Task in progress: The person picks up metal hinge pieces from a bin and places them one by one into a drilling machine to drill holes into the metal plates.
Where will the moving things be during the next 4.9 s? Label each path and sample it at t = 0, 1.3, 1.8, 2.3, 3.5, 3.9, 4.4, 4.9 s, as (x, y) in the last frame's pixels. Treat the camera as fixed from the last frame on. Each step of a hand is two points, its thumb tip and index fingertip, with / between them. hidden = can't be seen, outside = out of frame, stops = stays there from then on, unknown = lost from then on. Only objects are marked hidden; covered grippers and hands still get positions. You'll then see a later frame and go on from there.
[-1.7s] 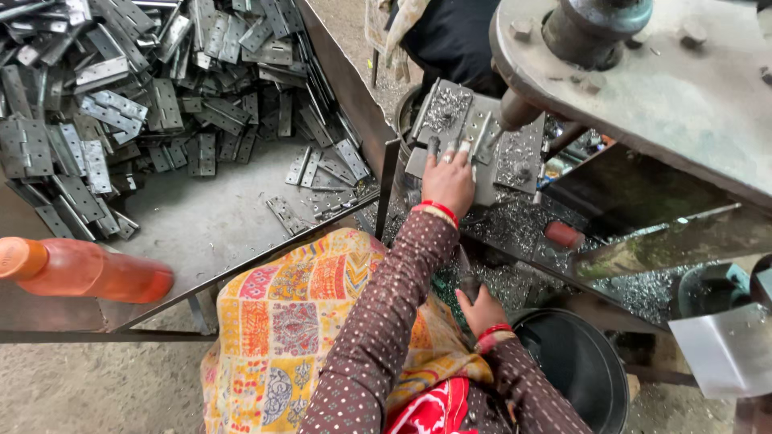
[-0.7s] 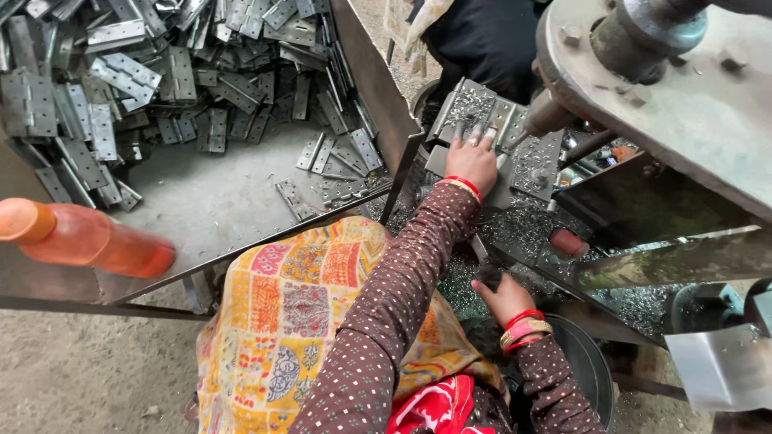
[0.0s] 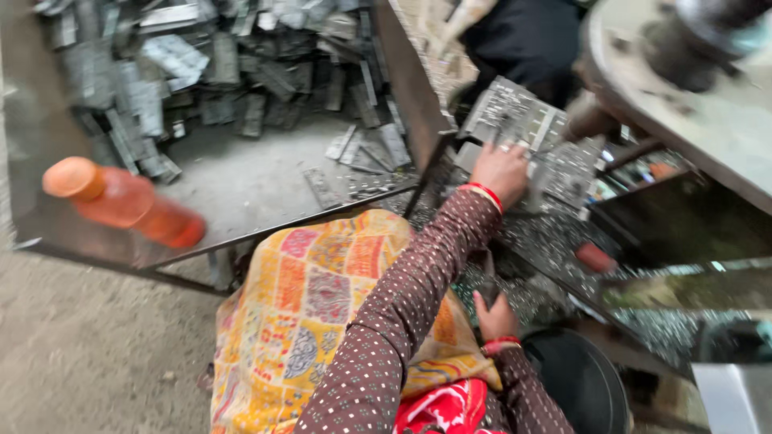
steel butt hinge: (538, 129) (535, 126) (535, 126) (535, 126) (549, 108) (549, 107) hidden hidden
steel butt hinge: (321, 189) (316, 162) (398, 155) (530, 188) (538, 148) (541, 144) (540, 145) (541, 134)
drill press lever with dark grip: (489, 291) (504, 271) (498, 282) (500, 282) (486, 289) (499, 284) (495, 289) (488, 292)
left hand: (520, 170)/(518, 168) (318, 172)/(303, 157) (397, 167)/(397, 148) (519, 219)/(512, 198) (522, 172)/(518, 165) (521, 171)/(518, 168) (517, 175)/(515, 172) (523, 164)/(518, 165)
right hand: (475, 293)/(491, 296) (489, 277)/(499, 289) (485, 287)/(498, 288) (486, 290)/(503, 290) (475, 295)/(490, 301) (485, 298)/(501, 301) (483, 297)/(500, 299) (476, 293)/(491, 296)

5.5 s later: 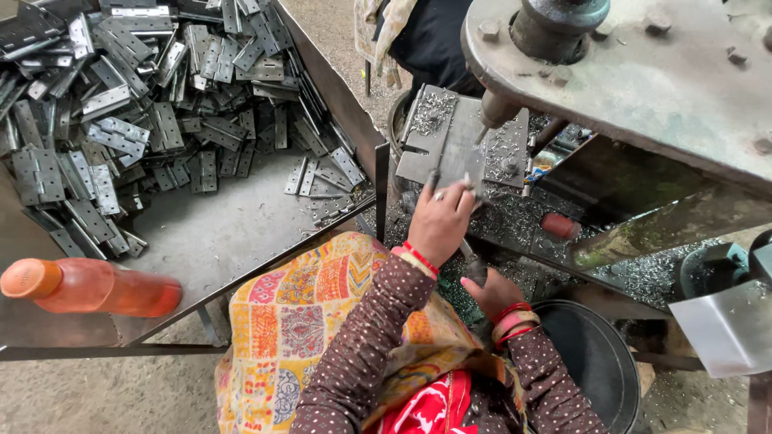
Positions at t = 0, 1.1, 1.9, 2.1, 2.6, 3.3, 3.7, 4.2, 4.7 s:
steel butt hinge: (466, 187) (459, 159) (459, 156) (460, 158) (463, 149) (463, 134) (465, 127) (463, 119) (463, 119)
steel butt hinge: (300, 176) (300, 176) (300, 176) (300, 176) (300, 176) (300, 176) (300, 176) (300, 176) (286, 194)
drill press lever with dark grip: (475, 271) (468, 281) (464, 283) (470, 281) (466, 286) (467, 279) (465, 285) (475, 270) (481, 265)
left hand: (470, 206)/(470, 198) (455, 178)/(452, 171) (453, 179)/(450, 170) (452, 180)/(449, 173) (457, 180)/(454, 175) (453, 170)/(451, 171) (461, 167)/(459, 165) (316, 188)/(305, 172) (276, 200)/(281, 204)

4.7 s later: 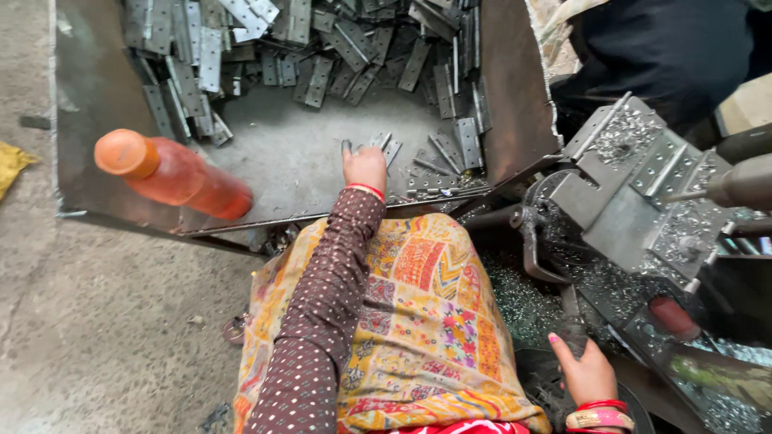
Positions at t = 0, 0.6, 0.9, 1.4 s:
steel butt hinge: (382, 149) (447, 170) (492, 184) (601, 218)
left hand: (374, 155)/(376, 160) (365, 153)/(350, 127) (364, 200)/(367, 178) (608, 243)/(609, 209)

